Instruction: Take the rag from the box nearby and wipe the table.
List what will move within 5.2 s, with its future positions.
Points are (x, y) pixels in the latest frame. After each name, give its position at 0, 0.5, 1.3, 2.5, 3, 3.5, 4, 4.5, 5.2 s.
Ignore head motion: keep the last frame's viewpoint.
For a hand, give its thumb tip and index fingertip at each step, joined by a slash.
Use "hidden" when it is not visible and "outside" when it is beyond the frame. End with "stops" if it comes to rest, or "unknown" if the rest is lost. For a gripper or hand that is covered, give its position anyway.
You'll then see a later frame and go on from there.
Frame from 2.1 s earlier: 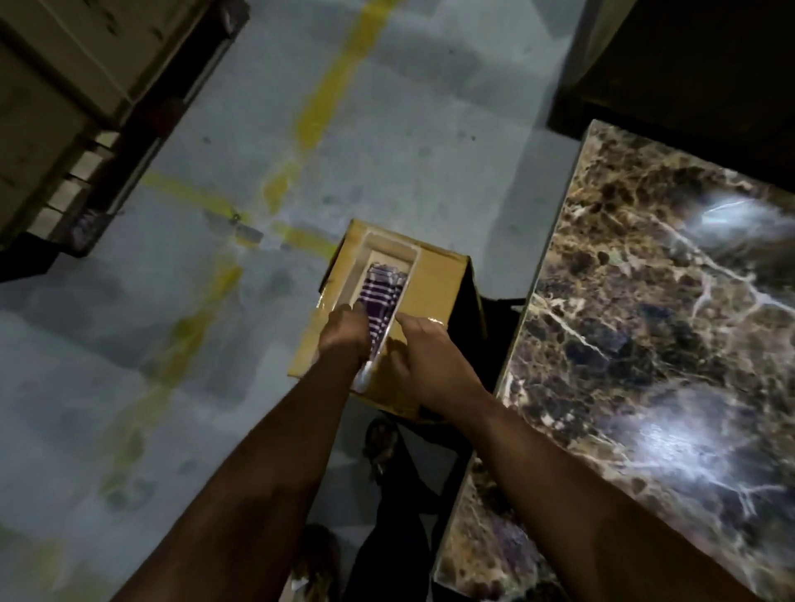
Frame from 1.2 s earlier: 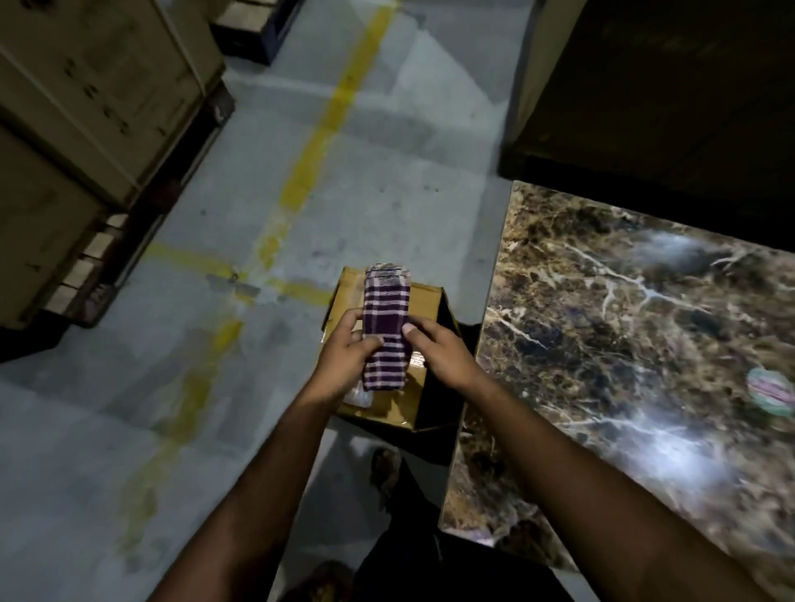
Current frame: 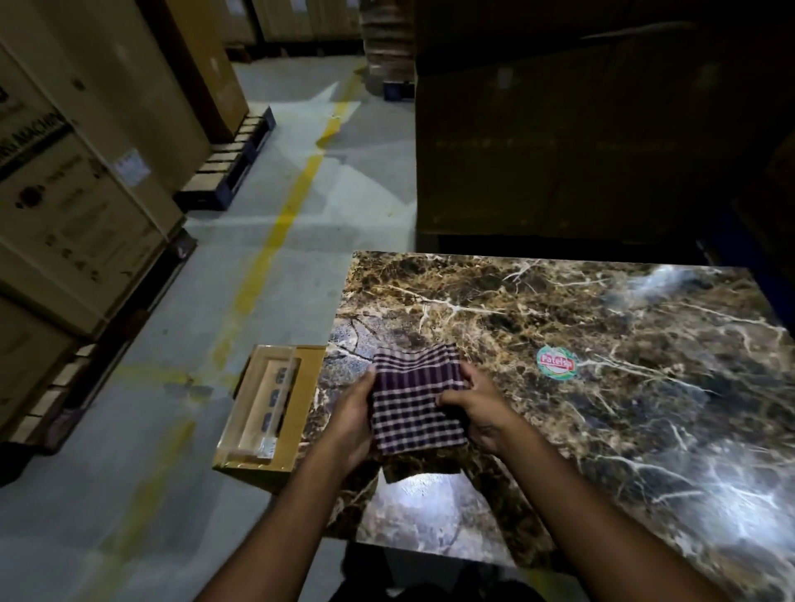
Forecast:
purple and white checkered rag: (419, 398) (401, 356) (399, 324) (384, 270) (371, 279) (362, 286) (382, 302) (357, 344) (356, 379)
left hand: (379, 375)/(398, 381) (379, 361)/(389, 321) (359, 345)/(351, 323) (363, 352)/(355, 327) (363, 356)/(355, 329) (364, 351)/(355, 328) (364, 388)/(355, 360) (357, 429)/(347, 400) (343, 463)/(333, 428)
right hand: (435, 404)/(434, 368) (420, 345)/(440, 314) (385, 320)/(392, 295) (365, 270)/(381, 252) (352, 274)/(365, 256) (341, 287)/(349, 267) (360, 301)/(374, 280) (333, 343)/(349, 316) (329, 379)/(346, 351)

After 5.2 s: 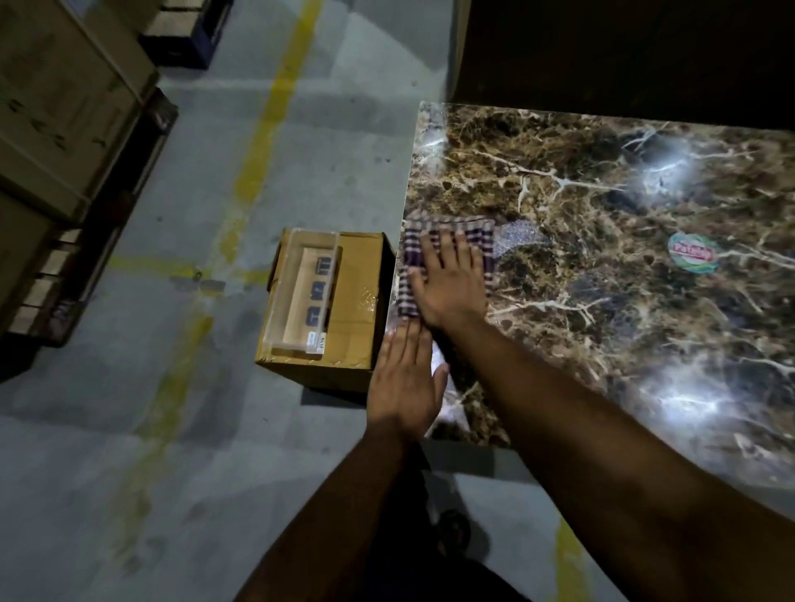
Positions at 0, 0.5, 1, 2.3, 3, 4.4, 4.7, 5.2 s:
purple and white checkered rag: (446, 266) (441, 290) (438, 316) (489, 402) (511, 343) (511, 173) (493, 148) (542, 132)
left hand: (443, 361)/(422, 322) (435, 399)/(413, 352) (412, 456)/(404, 406) (419, 400)/(409, 356) (437, 314)/(431, 277) (446, 191)/(436, 161) (448, 174)/(441, 145) (470, 149)/(459, 122)
right hand: (414, 265)/(431, 230) (406, 291)/(420, 254) (404, 316)/(419, 277) (451, 400)/(476, 358) (477, 335)/(504, 301) (483, 168)/(499, 144) (467, 144)/(477, 118) (515, 125)/(532, 104)

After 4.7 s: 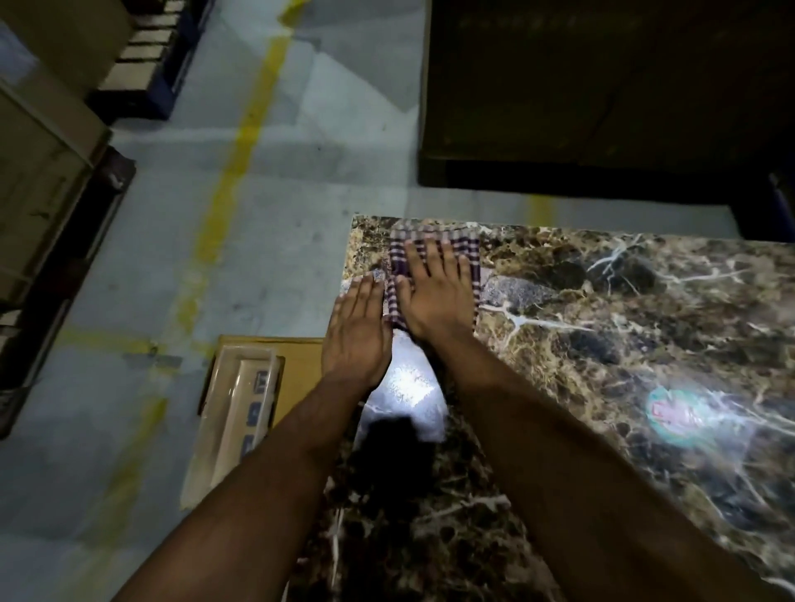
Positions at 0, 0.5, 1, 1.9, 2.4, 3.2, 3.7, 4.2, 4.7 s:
purple and white checkered rag: (435, 277) (493, 253) (519, 283) (505, 385) (536, 432) (545, 581) outside outside (596, 495)
left hand: (382, 314)/(373, 277) (407, 280)/(395, 245) (443, 288)/(432, 253) (441, 406)/(431, 362) (436, 477)/(427, 426) outside/(415, 540) outside/(422, 557) (501, 556)/(483, 493) (516, 453)/(501, 402)
right hand: (403, 276)/(415, 240) (461, 248)/(481, 218) (486, 276)/(504, 243) (471, 384)/(482, 340) (498, 431)/(520, 387) (501, 580)/(525, 517) outside/(603, 576) outside/(633, 562) (554, 486)/(574, 437)

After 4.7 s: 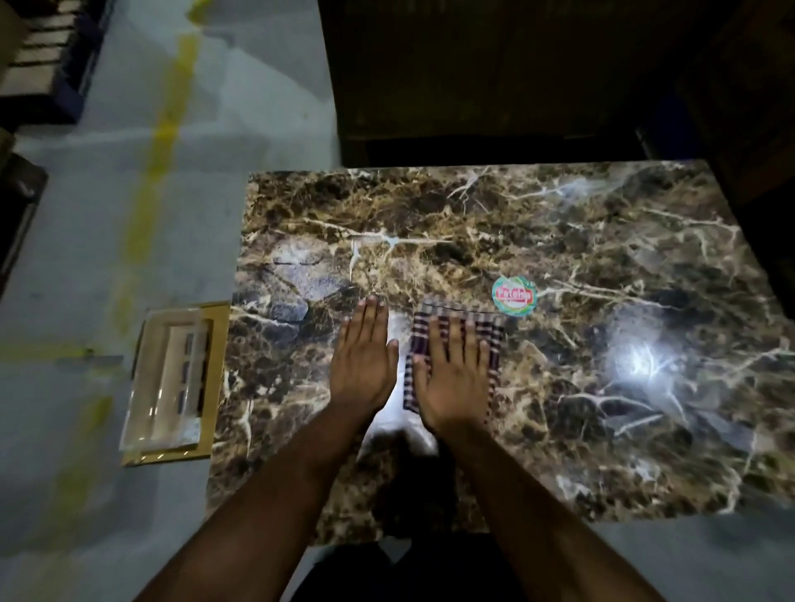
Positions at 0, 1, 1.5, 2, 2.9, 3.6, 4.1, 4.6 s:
purple and white checkered rag: (453, 359) (458, 206) (490, 198) (494, 221) (508, 299) (536, 409) (539, 449) (584, 453)
left hand: (391, 338)/(379, 303) (406, 243)/(391, 214) (424, 222)/(410, 194) (454, 228)/(442, 199) (459, 303)/(446, 270) (471, 386)/(459, 346) (477, 440)/(461, 397) (514, 471)/(496, 420)
right hand: (421, 356)/(438, 322) (431, 205)/(443, 181) (464, 195)/(476, 172) (470, 216)/(480, 190) (480, 297)/(486, 265) (505, 411)/(512, 369) (506, 449)/(512, 400) (554, 453)/(560, 404)

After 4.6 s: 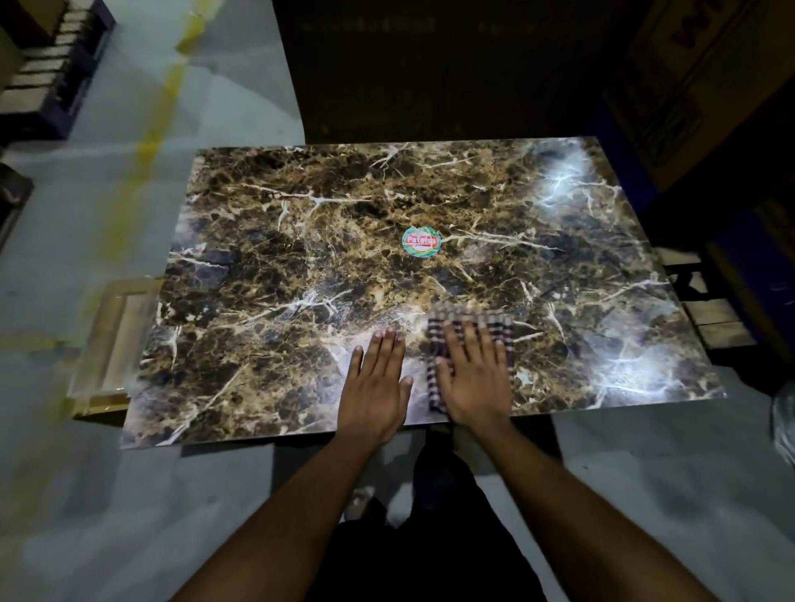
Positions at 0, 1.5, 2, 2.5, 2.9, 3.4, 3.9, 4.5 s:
purple and white checkered rag: (470, 361) (493, 236) (472, 198) (451, 171) (478, 166) (503, 168) (537, 203) (533, 266)
left hand: (407, 375)/(395, 338) (432, 237)/(420, 213) (427, 202)/(416, 180) (418, 178)/(408, 158) (446, 170)/(438, 148) (465, 186)/(456, 166) (478, 223)/(471, 204) (489, 265)/(480, 240)
right hand: (442, 360)/(452, 324) (469, 234)/(482, 211) (447, 194)/(458, 172) (429, 169)/(433, 149) (457, 163)/(461, 145) (482, 164)/(487, 148) (515, 199)/(523, 181) (509, 263)/(512, 236)

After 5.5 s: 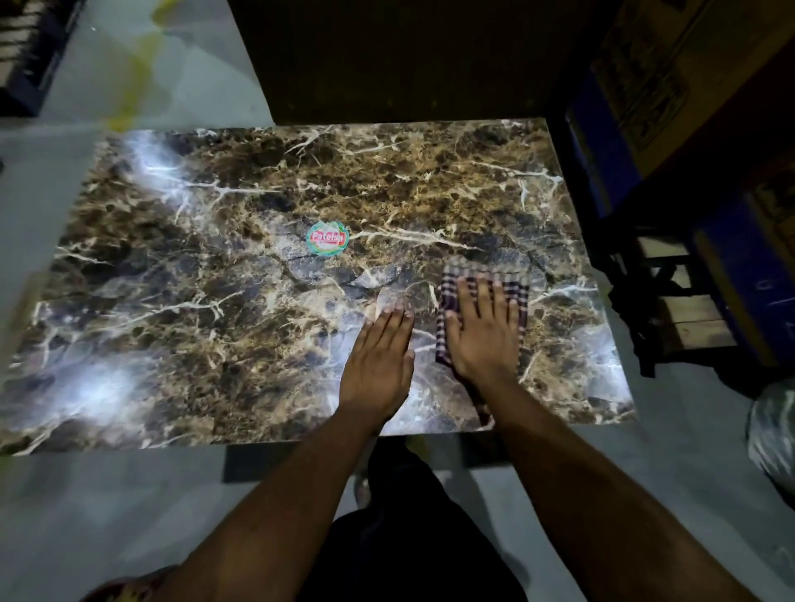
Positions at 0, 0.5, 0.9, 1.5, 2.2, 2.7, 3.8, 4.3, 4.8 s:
purple and white checkered rag: (482, 315) (519, 356) (536, 343) (506, 284) (506, 205) (480, 162) (521, 188) (526, 233) (565, 315)
left hand: (410, 349)/(407, 314) (421, 380)/(415, 341) (452, 347)/(444, 310) (455, 276)/(443, 247) (452, 203)/(441, 177) (447, 179)/(439, 154) (482, 189)/(474, 163) (480, 237)/(472, 209) (495, 315)/(486, 281)
right hand: (452, 313)/(469, 281) (489, 353)/(511, 320) (505, 338)/(531, 305) (477, 282)/(487, 251) (480, 201)/(491, 179) (456, 157)/(460, 136) (499, 182)/(506, 158) (503, 232)/(507, 205) (539, 312)/(548, 281)

